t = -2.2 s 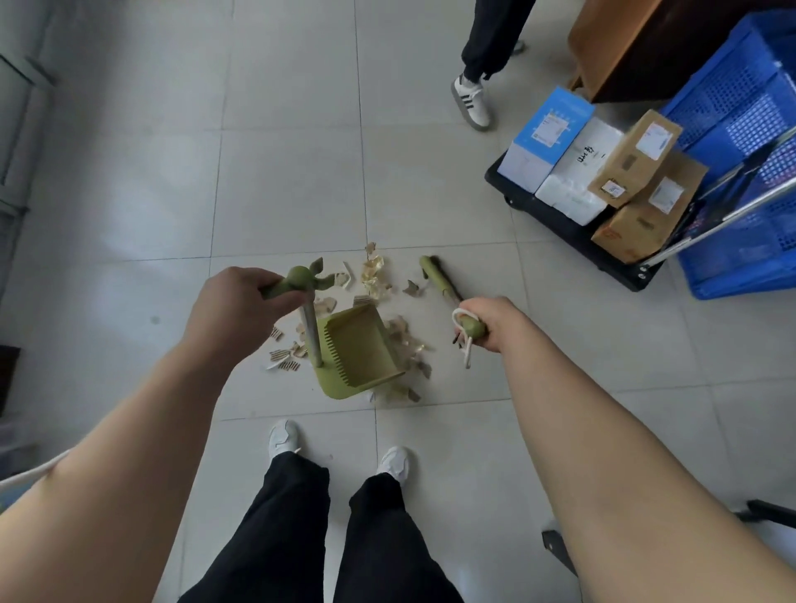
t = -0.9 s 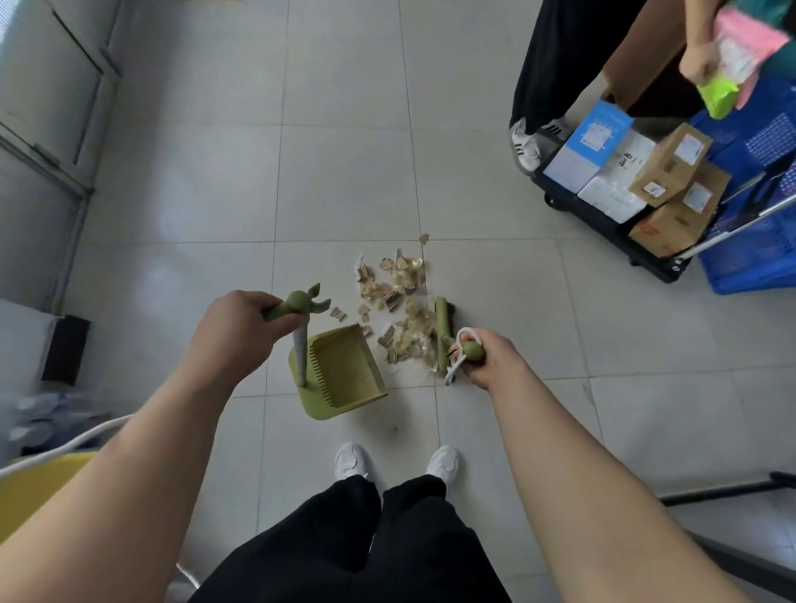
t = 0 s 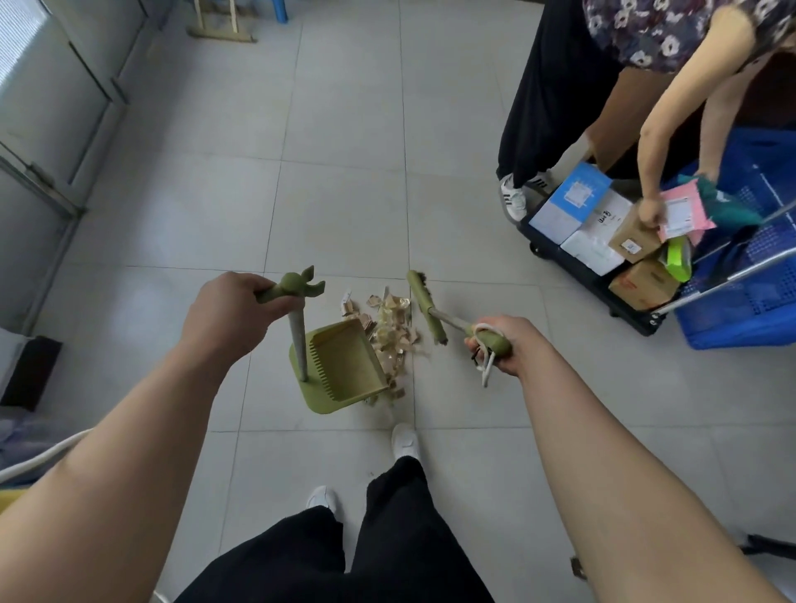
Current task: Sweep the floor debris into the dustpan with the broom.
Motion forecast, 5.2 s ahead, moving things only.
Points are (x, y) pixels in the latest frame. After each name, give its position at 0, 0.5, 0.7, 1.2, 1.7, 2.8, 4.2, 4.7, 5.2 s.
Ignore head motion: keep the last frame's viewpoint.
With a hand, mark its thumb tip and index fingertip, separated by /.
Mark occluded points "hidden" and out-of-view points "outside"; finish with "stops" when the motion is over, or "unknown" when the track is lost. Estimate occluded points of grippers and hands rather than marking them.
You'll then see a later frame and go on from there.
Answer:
green broom: (450, 320) (448, 247) (435, 251) (402, 231) (365, 257) (449, 367) (446, 361) (446, 360) (439, 411)
green long-handled dustpan: (336, 364) (372, 287) (373, 284) (362, 292) (335, 316) (320, 494) (341, 475) (368, 431) (374, 444)
pile of cardboard scraps: (389, 333) (389, 333) (389, 333) (389, 333) (381, 330) (391, 424) (374, 380) (387, 357) (377, 385)
left hand: (300, 295)/(285, 307) (328, 243)/(315, 257) (327, 244)/(315, 255) (313, 251)/(299, 266) (289, 286)/(277, 303) (266, 433)/(248, 441) (302, 441)/(296, 455) (329, 397)/(323, 408) (332, 405)/(326, 420)
right hand: (475, 333)/(468, 336) (457, 260)/(453, 259) (444, 274)/(441, 271) (423, 249)/(423, 248) (396, 274)/(399, 271) (479, 370)/(480, 374) (469, 361)/(460, 359) (477, 376)/(477, 375) (474, 403)/(479, 400)

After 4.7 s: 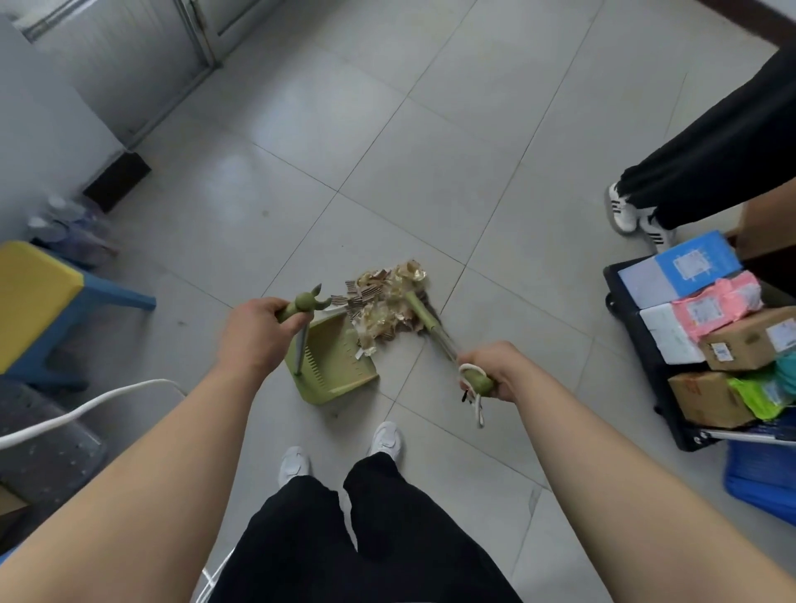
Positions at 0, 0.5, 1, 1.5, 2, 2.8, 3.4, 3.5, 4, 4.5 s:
green broom: (442, 339) (404, 381) (409, 370) (433, 346) (414, 269) (390, 300) (444, 277) (452, 281) (419, 321) (413, 316)
green long-handled dustpan: (328, 361) (327, 376) (323, 387) (318, 387) (313, 372) (320, 347) (334, 352) (336, 351) (346, 344) (343, 355)
pile of cardboard scraps: (384, 303) (360, 324) (350, 339) (341, 343) (341, 343) (335, 328) (360, 328) (360, 328) (358, 333) (355, 346)
left hand: (309, 309)/(300, 316) (308, 317)/(296, 329) (290, 333)/(278, 350) (281, 345)/(272, 359) (264, 334)/(263, 356) (277, 302)/(279, 325) (293, 314)/(291, 331) (295, 313)/(293, 330) (310, 313)/(302, 333) (289, 327)/(285, 348)
right hand: (463, 372)/(462, 370) (443, 394)/(449, 393) (467, 397)/(467, 379) (493, 367)/(494, 358) (451, 299)/(456, 288) (457, 314)/(454, 318) (488, 300)/(486, 293) (490, 303)/(492, 297) (467, 339)/(473, 345) (474, 330)/(469, 313)

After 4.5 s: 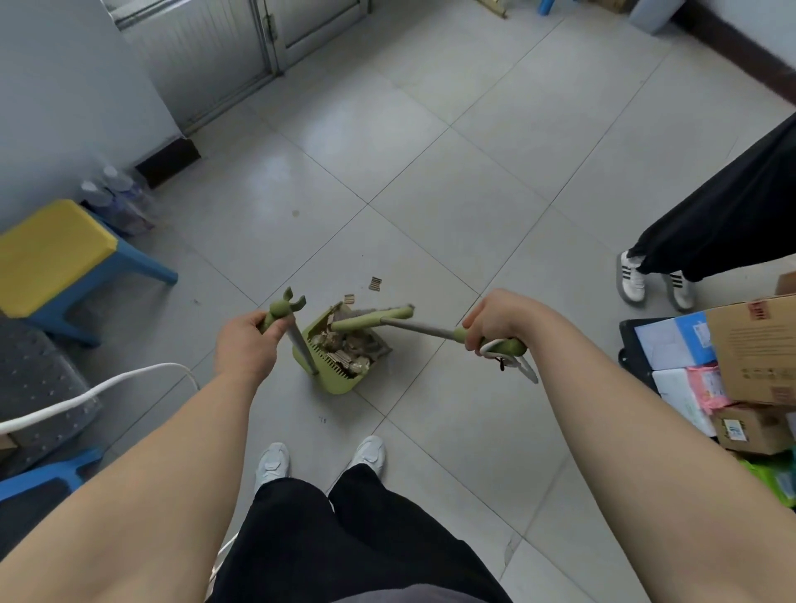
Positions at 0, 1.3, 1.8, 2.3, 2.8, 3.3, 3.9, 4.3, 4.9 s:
green broom: (408, 326) (397, 310) (415, 319) (326, 324) (347, 343) (262, 339) (312, 326) (290, 323) (267, 349)
green long-handled dustpan: (335, 352) (330, 332) (303, 344) (241, 320) (213, 310) (215, 312) (203, 317) (200, 316) (199, 336)
pile of cardboard scraps: (347, 346) (341, 327) (324, 342) (273, 327) (250, 319) (246, 323) (240, 326) (239, 325) (235, 341)
left hand: (288, 315)/(280, 335) (282, 296)/(277, 310) (253, 300)/(245, 310) (216, 289)/(203, 297) (188, 275)/(173, 282) (196, 278)/(183, 284) (155, 279)/(150, 283) (159, 278)/(158, 282) (160, 286)/(155, 290)
right hand: (465, 349)/(464, 333) (476, 321)/(471, 322) (468, 342)/(464, 346) (366, 366)/(373, 365) (365, 395)/(371, 393) (293, 387)/(286, 391) (347, 371)/(338, 373) (295, 372)/(298, 372) (286, 412)/(301, 412)

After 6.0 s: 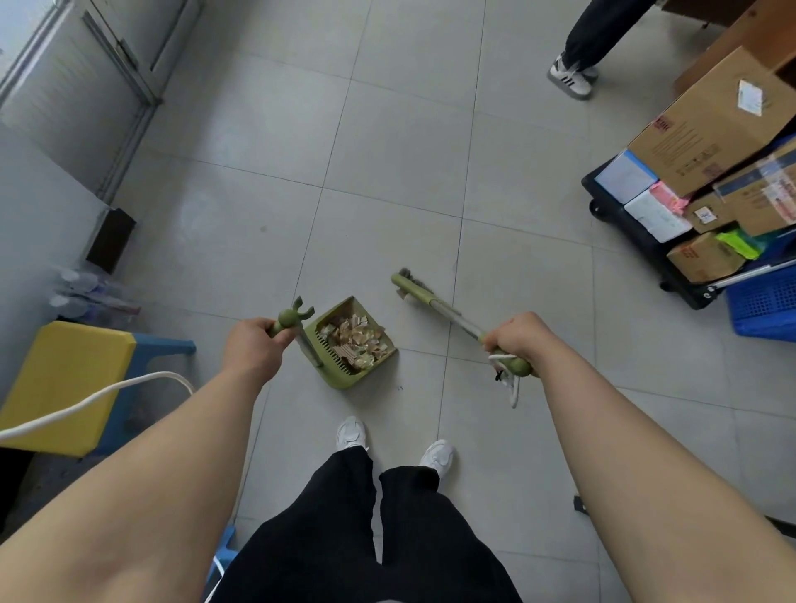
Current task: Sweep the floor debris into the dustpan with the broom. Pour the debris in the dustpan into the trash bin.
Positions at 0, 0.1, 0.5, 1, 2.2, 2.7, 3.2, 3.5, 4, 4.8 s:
green broom: (453, 317) (461, 310) (460, 309) (410, 352) (474, 173) (477, 110) outside outside outside outside
green long-handled dustpan: (347, 344) (349, 342) (346, 343) (340, 358) (362, 212) (370, 164) (430, 69) outside outside outside
pile of cardboard scraps: (356, 341) (357, 338) (357, 341) (349, 353) (373, 204) (388, 156) (444, 60) outside outside outside
left hand: (297, 324)/(288, 335) (295, 325)/(286, 337) (278, 330)/(272, 340) (289, 333)/(280, 346) (290, 177)/(288, 202) (288, 111)/(286, 141) outside/(345, 30) outside outside outside
right hand: (483, 354)/(489, 350) (486, 349)/(496, 346) (475, 345)/(477, 340) (475, 371)/(477, 374) (571, 171)/(562, 184) (560, 106)/(557, 111) outside outside outside outside

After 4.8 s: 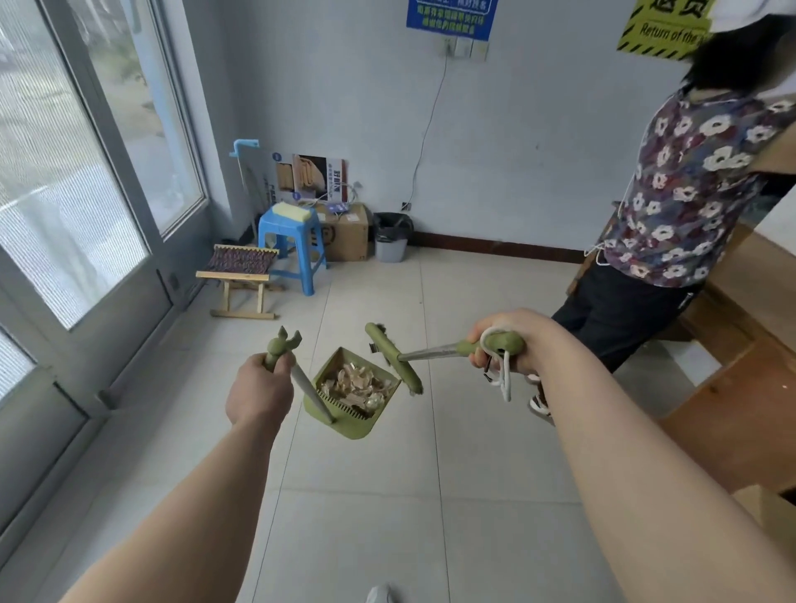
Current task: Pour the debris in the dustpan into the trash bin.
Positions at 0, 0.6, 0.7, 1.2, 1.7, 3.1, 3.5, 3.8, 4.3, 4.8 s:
green broom: (425, 353) (421, 219) (417, 204) (420, 159) (433, 132) (420, 107) (424, 109) stops
green long-handled dustpan: (347, 394) (375, 264) (374, 247) (381, 192) (403, 166) (403, 142) (408, 147) (408, 150) stops
pile of cardboard scraps: (356, 388) (380, 263) (379, 248) (386, 195) (405, 167) (402, 141) (405, 146) (405, 149) (406, 154) (403, 157)
left hand: (285, 353)/(282, 371) (337, 235)/(334, 248) (339, 219)/(338, 232) (359, 168)/(355, 179) (379, 147)/(378, 156) (366, 137)/(369, 140) (366, 150)/(372, 150) unknown
right hand: (477, 356)/(477, 358) (452, 218)/(451, 217) (448, 202)/(446, 201) (443, 159)/(442, 157) (452, 134)/(452, 130) (436, 103)/(437, 106) (442, 102)/(444, 107) stops

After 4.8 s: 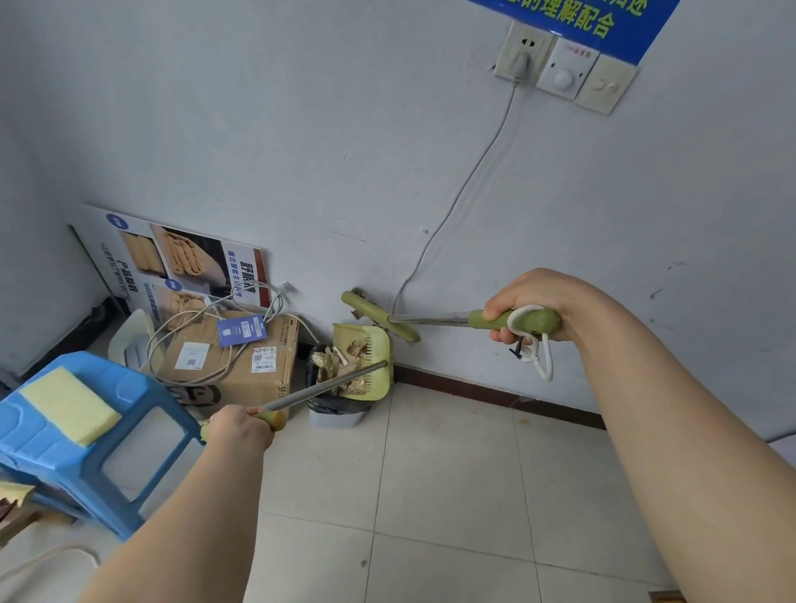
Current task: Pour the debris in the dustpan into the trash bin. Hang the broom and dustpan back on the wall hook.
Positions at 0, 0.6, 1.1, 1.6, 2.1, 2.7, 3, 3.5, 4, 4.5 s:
green broom: (429, 321) (433, 319) (434, 309) (447, 313) (436, 338) (409, 386) (414, 370) (383, 339) (404, 343) (533, 345)
green long-handled dustpan: (359, 366) (364, 356) (374, 355) (392, 363) (366, 432) (335, 423) (327, 404) (291, 385) (293, 404) (404, 425)
pile of cardboard scraps: (341, 369) (353, 366) (342, 390) (342, 390) hidden hidden hidden hidden hidden hidden
left hand: (236, 402)/(243, 410) (242, 396)/(248, 396) (247, 404)/(252, 405) (249, 381)/(255, 384) (275, 307)/(279, 332) (277, 309)/(267, 341) (287, 307)/(280, 336) (277, 272)/(263, 301) (326, 277)/(306, 289) (472, 281)/(465, 287)
right hand: (489, 321)/(492, 324) (494, 318)/(496, 322) (496, 315)/(496, 318) (509, 320)/(511, 322) (483, 346)/(487, 352) (455, 387)/(458, 392) (481, 358)/(485, 363) (439, 334)/(439, 340) (466, 337)/(461, 332) (602, 295)/(588, 290)

